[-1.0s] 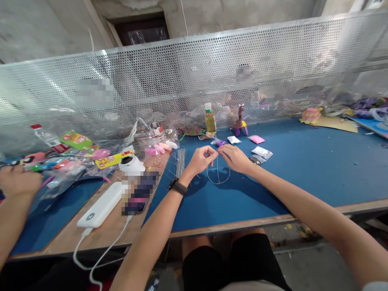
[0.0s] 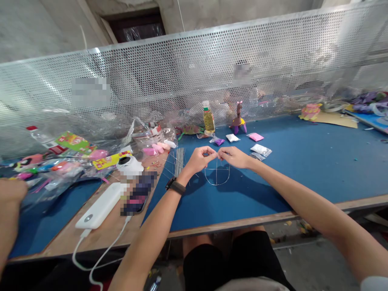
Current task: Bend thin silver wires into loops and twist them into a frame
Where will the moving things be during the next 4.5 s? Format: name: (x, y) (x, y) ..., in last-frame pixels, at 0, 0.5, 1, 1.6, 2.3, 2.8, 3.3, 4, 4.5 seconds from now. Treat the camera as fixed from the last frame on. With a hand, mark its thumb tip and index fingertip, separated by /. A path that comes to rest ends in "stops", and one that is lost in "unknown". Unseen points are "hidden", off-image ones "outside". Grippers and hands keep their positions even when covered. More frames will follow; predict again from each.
right hand: (220, 154)/(221, 160) (218, 157)/(216, 156) (219, 155)/(216, 156) (215, 147)/(221, 157) (218, 152)/(214, 150) (218, 153)/(212, 149) (216, 152)/(216, 159) (216, 155)/(213, 153) (217, 153)/(214, 153)

